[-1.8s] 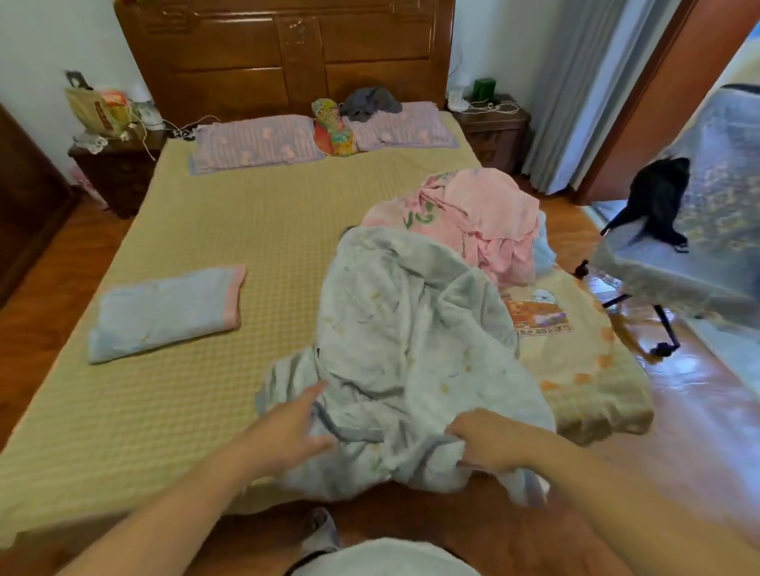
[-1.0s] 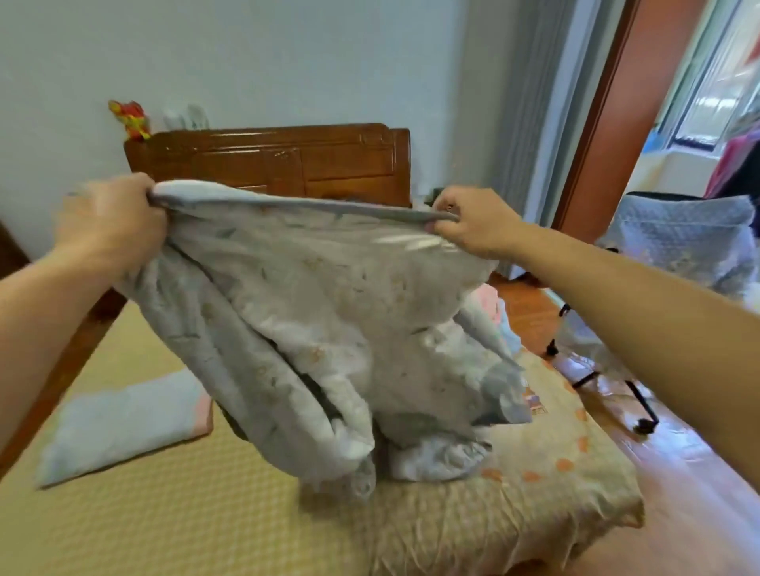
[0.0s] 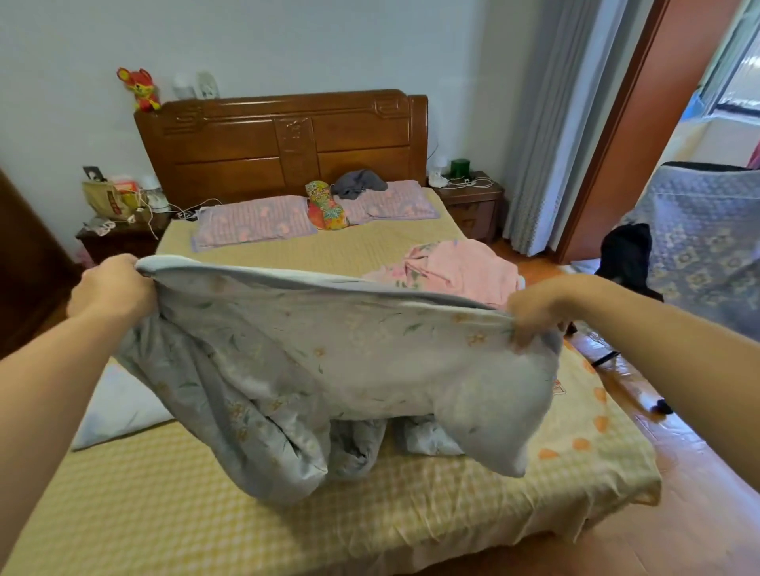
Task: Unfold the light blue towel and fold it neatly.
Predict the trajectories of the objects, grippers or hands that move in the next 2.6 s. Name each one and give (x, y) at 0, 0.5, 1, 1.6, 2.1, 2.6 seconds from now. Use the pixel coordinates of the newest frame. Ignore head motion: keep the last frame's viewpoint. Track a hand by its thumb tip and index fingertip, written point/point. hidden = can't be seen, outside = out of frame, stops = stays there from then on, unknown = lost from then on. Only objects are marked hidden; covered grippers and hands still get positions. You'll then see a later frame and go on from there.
light blue floral towel with gray-blue trim: (332, 362) (384, 361) (458, 369) (439, 345) (472, 324) (413, 428)
left hand: (149, 286)/(154, 282) (376, 273)/(378, 241) (380, 442)/(375, 429) (360, 232)/(370, 252) (358, 351)/(360, 366) (422, 314)/(421, 310)
right hand: (519, 353)/(523, 341) (382, 317)/(393, 244) (527, 206)/(523, 206) (506, 184)/(551, 98) (599, 112)/(567, 107) (405, 367)/(367, 330)

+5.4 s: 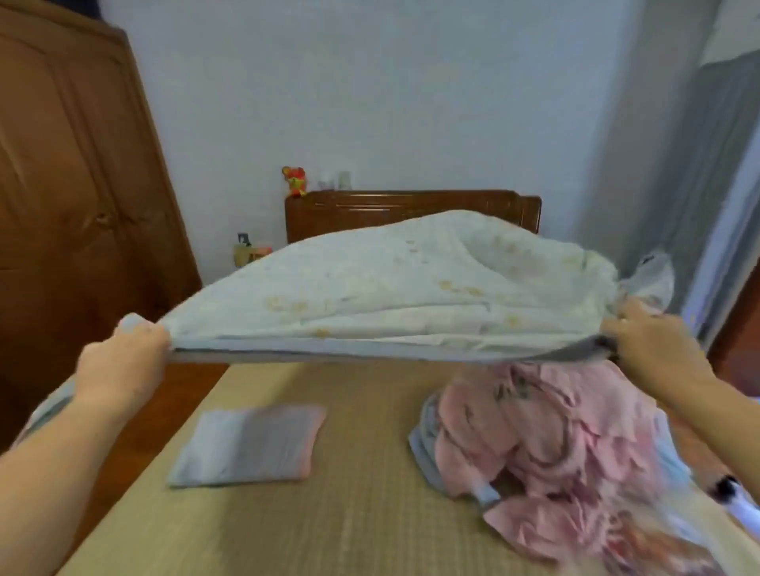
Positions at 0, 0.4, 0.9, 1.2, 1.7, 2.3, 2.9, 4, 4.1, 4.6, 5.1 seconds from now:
light blue floral towel with gray-blue trim: (398, 285) (380, 443) (376, 537) (364, 545) (339, 564) (240, 561) outside outside outside (179, 527) (306, 486)
left hand: (138, 349)/(143, 348) outside unknown
right hand: (637, 356)/(630, 346) outside/(618, 567) outside unknown

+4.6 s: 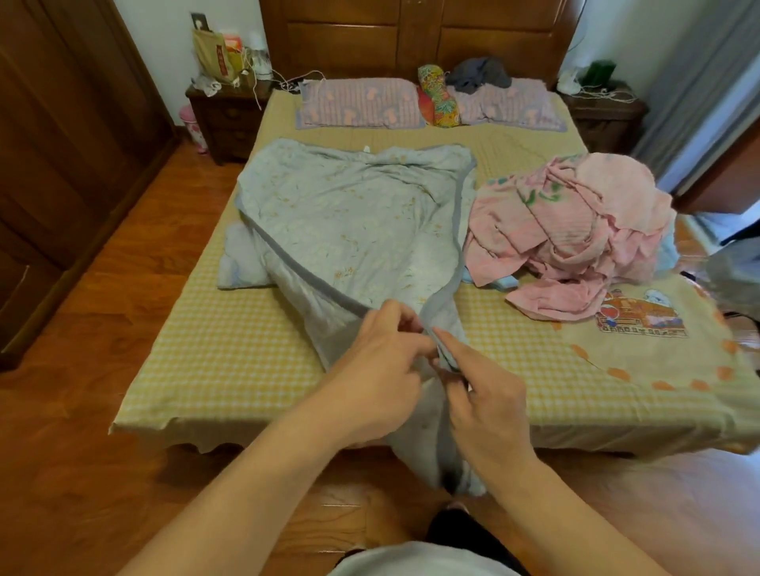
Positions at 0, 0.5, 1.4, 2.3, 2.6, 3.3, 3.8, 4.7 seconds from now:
light blue floral towel with gray-blue trim: (362, 249) (527, 185) (465, 174) (479, 174) (467, 164) (461, 183) (454, 189) (460, 178)
left hand: (410, 364)/(439, 365) (609, 80)/(611, 24) outside (612, 78)/(597, 89) (645, 86)/(617, 99) (467, 166)/(463, 165) (445, 184)/(440, 182) (355, 153)/(347, 168)
right hand: (450, 363)/(434, 325) outside (596, 261)/(600, 267) (649, 195)/(635, 203) (617, 113)/(606, 113) (727, 69)/(702, 69) (730, 59)/(707, 78) outside

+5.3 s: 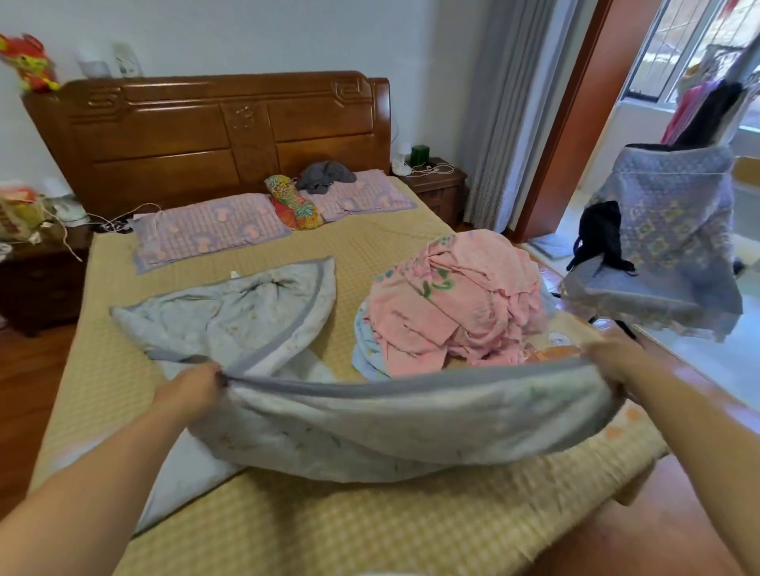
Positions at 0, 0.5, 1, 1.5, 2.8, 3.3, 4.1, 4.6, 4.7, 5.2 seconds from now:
light blue floral towel with gray-blue trim: (332, 410) (351, 378) (386, 394) (406, 389) (398, 417) (390, 404) (282, 124) (415, 473) (434, 500) (349, 265)
left hand: (223, 374)/(224, 384) (444, 432)/(425, 430) (417, 454)/(399, 439) (333, 387)/(342, 415) (378, 451)/(363, 466) (296, 384)/(298, 419) outside outside outside outside
right hand: (582, 353)/(579, 366) (507, 338)/(496, 325) (528, 363)/(547, 370) (603, 211)/(609, 235) (534, 223)/(557, 243) (534, 219)/(539, 248) outside (517, 450)/(537, 444) (560, 502)/(570, 487) (412, 104)/(436, 124)

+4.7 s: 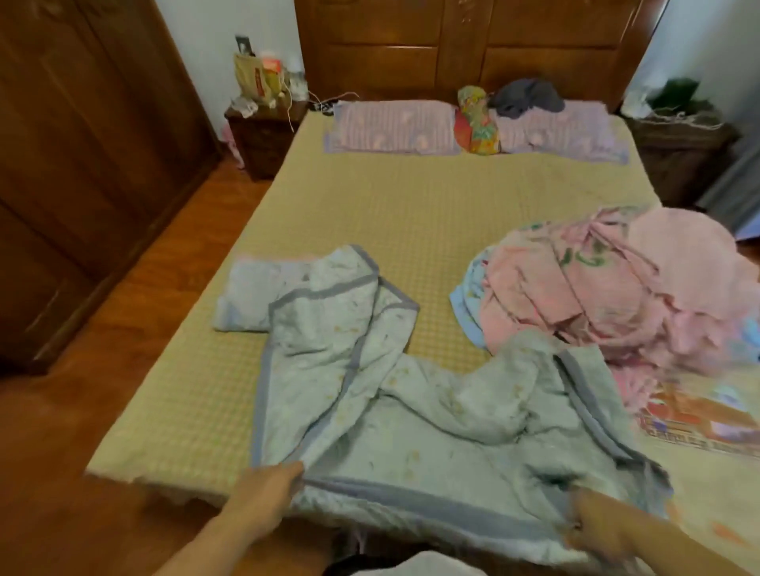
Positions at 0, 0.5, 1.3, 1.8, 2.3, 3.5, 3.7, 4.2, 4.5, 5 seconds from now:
light blue floral towel with gray-blue trim: (433, 433) (423, 163) (358, 326) (335, 374) (261, 349) (237, 375) (265, 371) (280, 368) (281, 363) (264, 387)
left hand: (293, 456)/(278, 460) outside (241, 409)/(242, 403) (236, 486)/(250, 470) (264, 430)/(275, 426) (74, 477)/(82, 471) (185, 437)/(192, 435) (257, 330)/(256, 328) (246, 301)/(253, 306) (94, 493)/(98, 504)
right hand: (565, 527)/(587, 524) outside (524, 394)/(550, 405) (573, 380)/(578, 357) (286, 433)/(280, 416) (331, 489)/(327, 475) (326, 488)/(320, 485) (340, 472)/(326, 474) (346, 471)/(331, 472) (321, 492)/(319, 491)

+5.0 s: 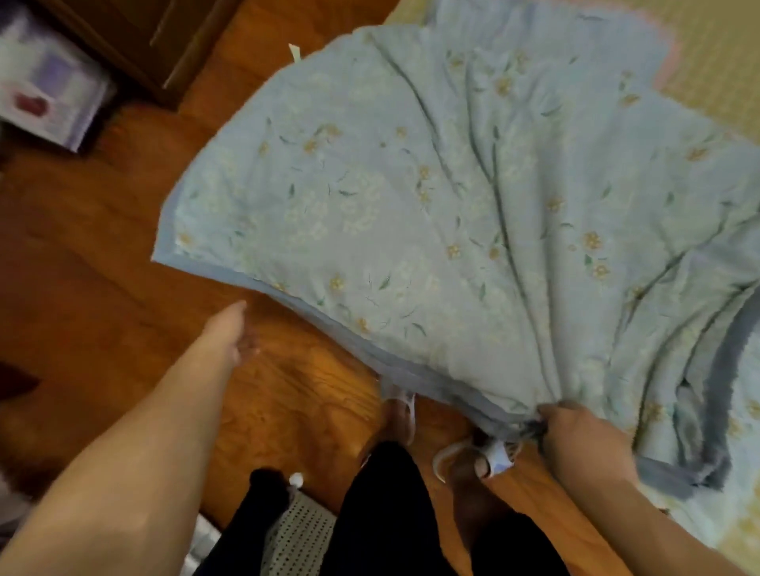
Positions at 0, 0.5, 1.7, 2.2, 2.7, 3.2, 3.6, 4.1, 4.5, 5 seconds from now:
light blue floral towel with gray-blue trim: (475, 238) (446, 234) hidden outside (755, 152) (716, 9) (678, 35) outside outside outside
left hand: (248, 302)/(251, 311) (283, 303)/(305, 292) unknown
right hand: (548, 433)/(538, 424) (553, 456)/(547, 433) unknown

